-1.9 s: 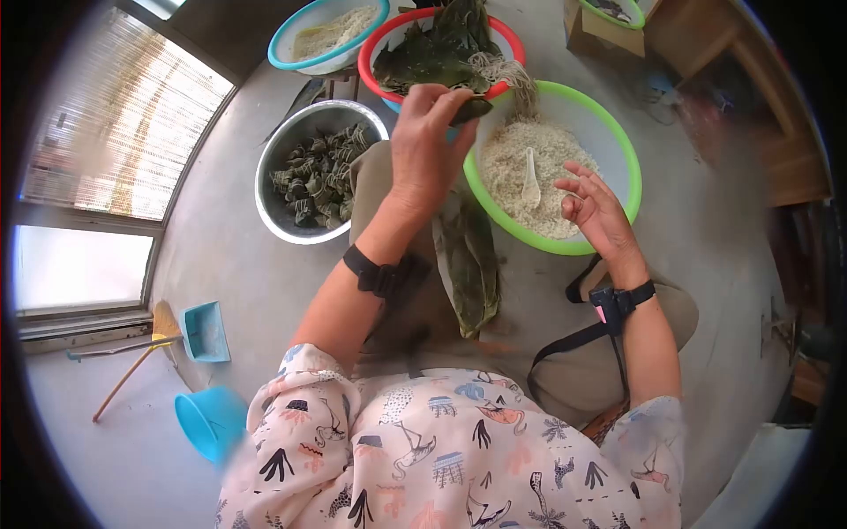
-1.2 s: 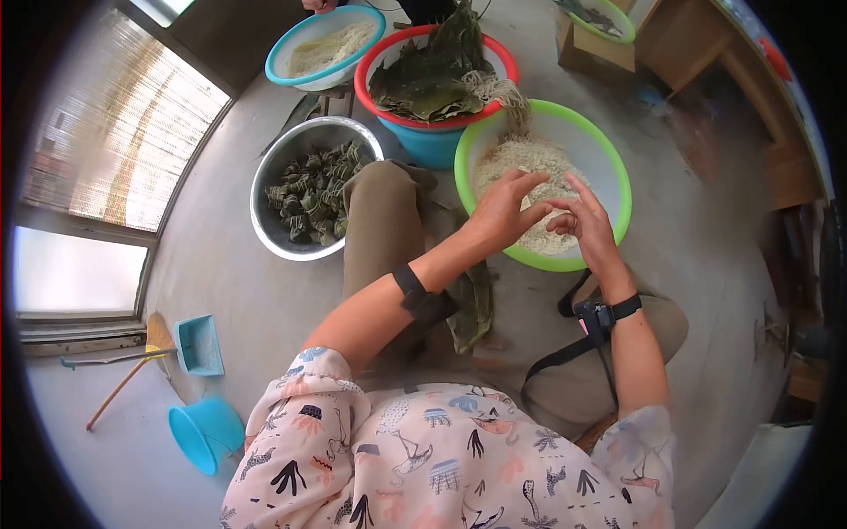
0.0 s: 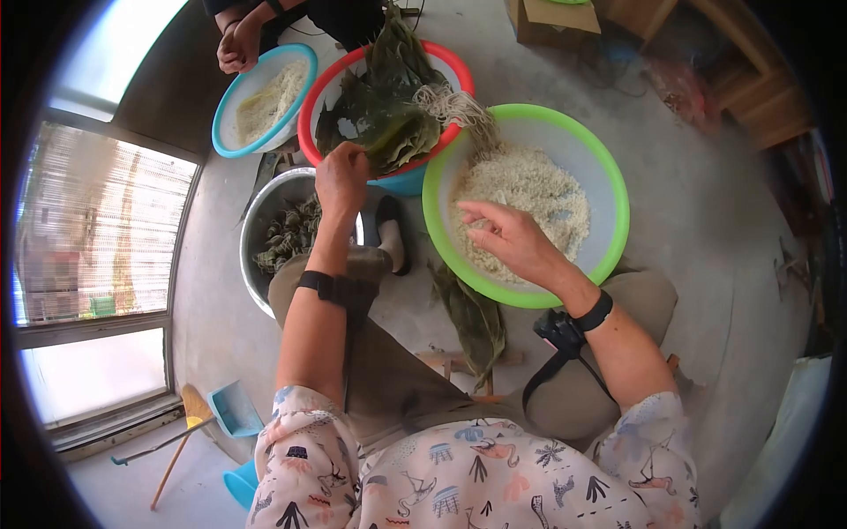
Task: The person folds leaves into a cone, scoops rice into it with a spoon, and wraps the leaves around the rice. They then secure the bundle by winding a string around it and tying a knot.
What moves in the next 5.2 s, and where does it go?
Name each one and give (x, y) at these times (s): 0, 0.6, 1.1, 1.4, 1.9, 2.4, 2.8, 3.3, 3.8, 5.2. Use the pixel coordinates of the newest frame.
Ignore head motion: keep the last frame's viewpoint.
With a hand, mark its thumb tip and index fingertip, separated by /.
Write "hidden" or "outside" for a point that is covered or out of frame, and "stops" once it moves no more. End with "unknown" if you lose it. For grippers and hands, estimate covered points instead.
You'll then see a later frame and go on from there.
long green bamboo leaves: (394, 135) (402, 139) (451, 159) (447, 147) (441, 147) (452, 170) (453, 176) (460, 199) (459, 192) (497, 249)
left hand: (361, 157)/(359, 152) (407, 165)/(395, 156) (451, 205)/(443, 181) (374, 160)/(367, 146) (333, 137)/(336, 137) (364, 133)/(364, 126) (466, 229)/(462, 223) (399, 173)/(396, 167) (473, 249)/(474, 243) (459, 199)/(474, 198)
right hand: (478, 236)/(468, 206) (473, 223)/(462, 202) (487, 175)/(469, 158) (489, 169)/(473, 152) (486, 171)/(474, 155) (483, 197)/(468, 181) (480, 217)/(469, 198) (473, 237)/(466, 217) (484, 240)/(472, 223) (543, 292)/(529, 273)

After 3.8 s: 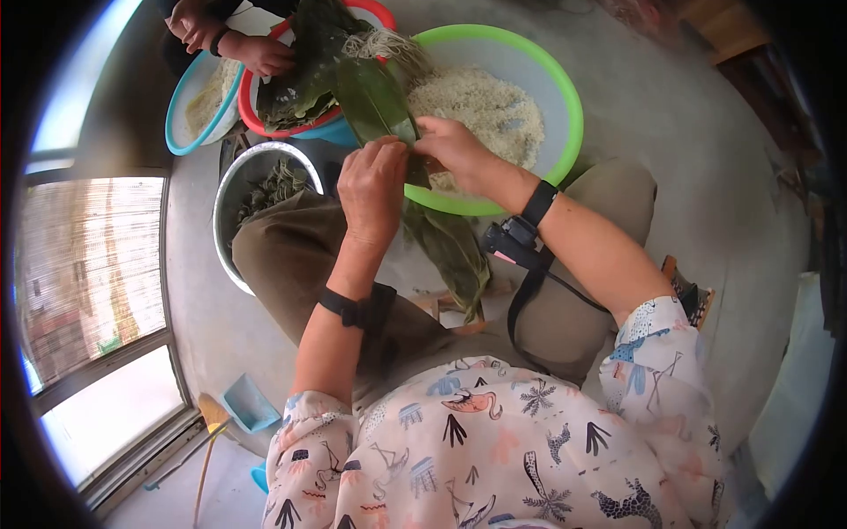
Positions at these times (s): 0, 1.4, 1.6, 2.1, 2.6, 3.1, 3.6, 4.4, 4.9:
long green bamboo leaves: (376, 106) (430, 153) (435, 158) (472, 167) (462, 167) (475, 159) (480, 176) (479, 181) (476, 188)
left hand: (401, 155)/(399, 148) (382, 115)/(401, 114) (391, 126)/(394, 116) (443, 126)/(449, 114) (437, 117)/(442, 100) (441, 117)/(450, 103) (440, 141)/(472, 128) (457, 120)/(463, 120) (464, 126)/(464, 124)
right hand: (415, 147)/(401, 135) (487, 185)/(470, 171) (486, 195)/(473, 183) (484, 114)/(473, 104) (477, 126)/(467, 123) (480, 114)/(469, 113) (494, 111)/(478, 113) (483, 114)/(477, 113) (477, 115)/(474, 116)

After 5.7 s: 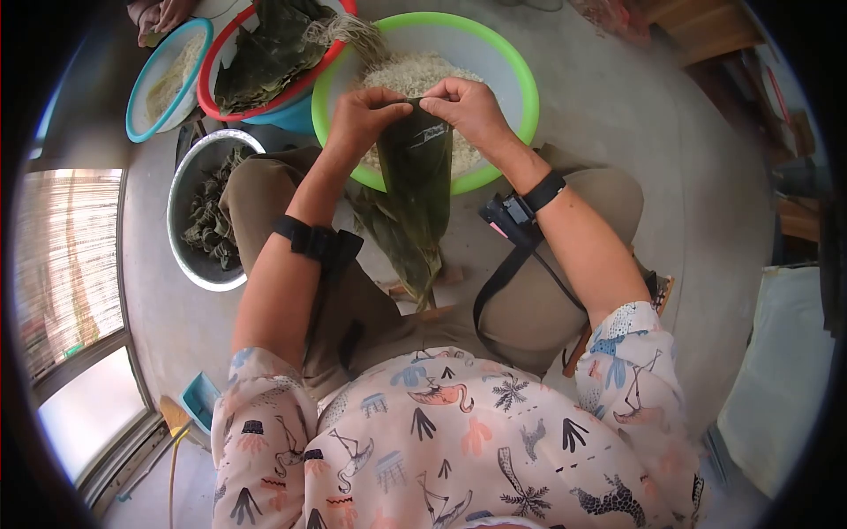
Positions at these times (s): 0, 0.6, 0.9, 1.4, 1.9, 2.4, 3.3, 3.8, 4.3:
long green bamboo leaves: (416, 165) (416, 158) (414, 155) (414, 162) (417, 148) (427, 143) (423, 148) (428, 154) (416, 140)
left hand: (408, 109)/(404, 104) (403, 100)/(397, 100) (394, 97)/(387, 98) (396, 98)/(390, 98) (411, 96)/(418, 82) (410, 96)/(415, 85) (410, 114)/(407, 81) (392, 83)/(410, 95) (375, 87)/(408, 87)
right hand: (424, 102)/(425, 101) (424, 101)/(436, 93) (420, 112)/(431, 102) (416, 119)/(422, 101) (429, 95)/(434, 88) (431, 85)/(424, 95) (420, 104)/(424, 97) (436, 104)/(437, 91) (426, 101)/(436, 98)

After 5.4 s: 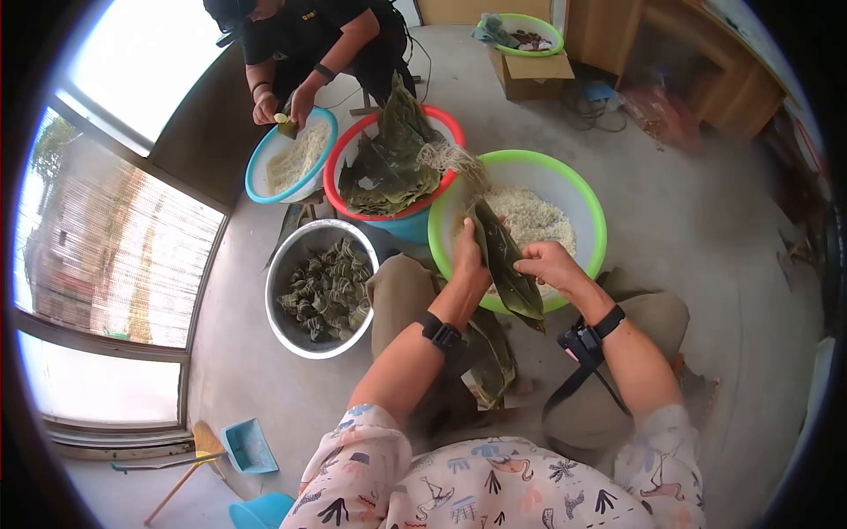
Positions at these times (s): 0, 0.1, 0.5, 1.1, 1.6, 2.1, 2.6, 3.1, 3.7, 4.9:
long green bamboo leaves: (504, 262) (507, 265) (499, 260) (451, 266) (439, 277) (439, 279) (442, 273) (468, 264) (484, 272) (453, 271)
white plastic spoon: hidden hidden hidden (504, 255) (504, 259) (502, 250) (500, 261) (503, 230) (463, 225) (513, 276)
left hand: (464, 218)/(494, 213) (467, 217)/(497, 215) (459, 217)/(485, 218) (415, 222)/(435, 221) (404, 228)/(425, 228) (407, 231)/(424, 233) (408, 231)/(428, 229) (432, 225)/(453, 223) (443, 226)/(475, 221) (417, 226)/(438, 225)
right hand: (516, 266)/(521, 268) (517, 264)/(522, 268) (512, 272)/(515, 272) (517, 249)/(519, 240) (494, 230)/(495, 225) (507, 244)/(507, 243) (508, 252)/(500, 255) (533, 223)/(522, 226) (481, 236)/(478, 227) (519, 264)/(516, 267)

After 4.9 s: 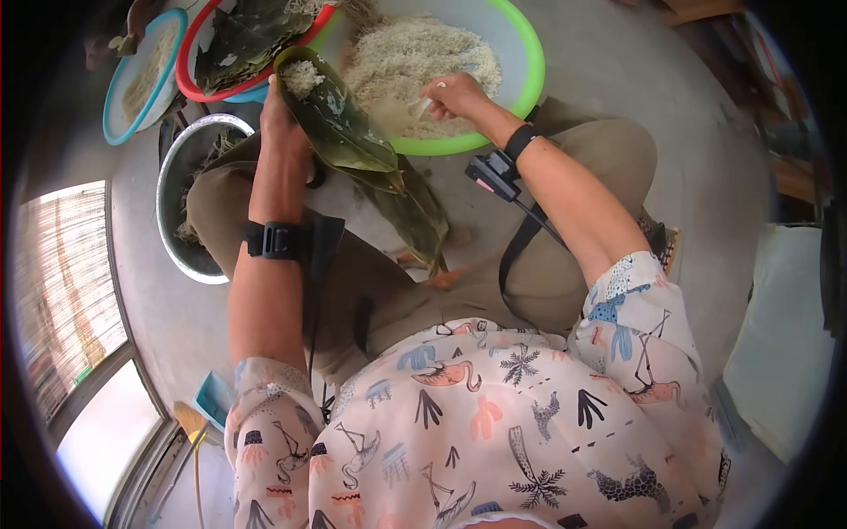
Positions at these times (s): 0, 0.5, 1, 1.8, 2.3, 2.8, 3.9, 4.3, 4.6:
long green bamboo leaves: (337, 116) (346, 109) (377, 108) (374, 105) (376, 104) (380, 112) (329, 114) (327, 116) (334, 108)
white plastic spoon: (421, 108) (405, 61) (348, 33) (409, 33) (377, 39) (341, 44) (446, 112) (414, 112) (410, 81)
left hand: (278, 75)/(305, 65) (283, 75)/(316, 61) (305, 66)/(346, 51) (313, 62)/(345, 50) (311, 61)/(347, 47) (311, 60)/(355, 43) (272, 61)/(294, 53) (269, 67)/(295, 57) (266, 73)/(297, 58)
right hand: (427, 92)/(423, 97) (438, 46)/(427, 51) (382, 21)/(377, 15) (431, 21)/(427, 17) (409, 25)/(401, 27) (371, 27)/(367, 24) (448, 92)/(450, 100) (425, 92)/(419, 99) (438, 66)/(427, 71)

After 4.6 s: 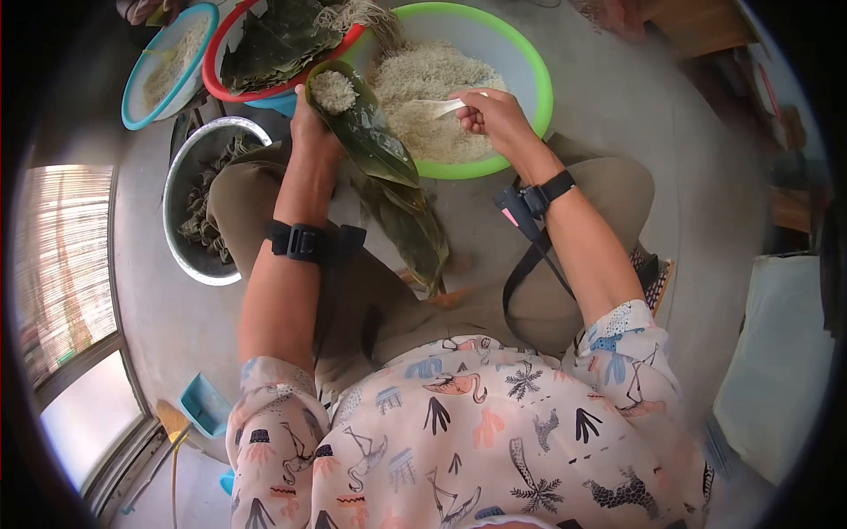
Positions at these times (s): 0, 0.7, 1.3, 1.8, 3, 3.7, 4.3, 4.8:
long green bamboo leaves: (361, 126) (407, 132) (408, 134) (370, 137) (398, 136) stops
white plastic spoon: (437, 108) (396, 79) (397, 83) (455, 124) (401, 70) (388, 80) (391, 87) (437, 91)
left hand: (301, 83)/(332, 72) (342, 77)/(384, 67) (346, 76)/(387, 67) (317, 80)/(350, 71) (342, 76)/(385, 69) stops
right hand: (464, 97)/(453, 101) (433, 65)/(421, 65) (436, 66)/(424, 68) (461, 118)/(458, 118) (440, 62)/(430, 59) (428, 65)/(418, 68) (432, 73)/(420, 75) (453, 92)/(450, 80)

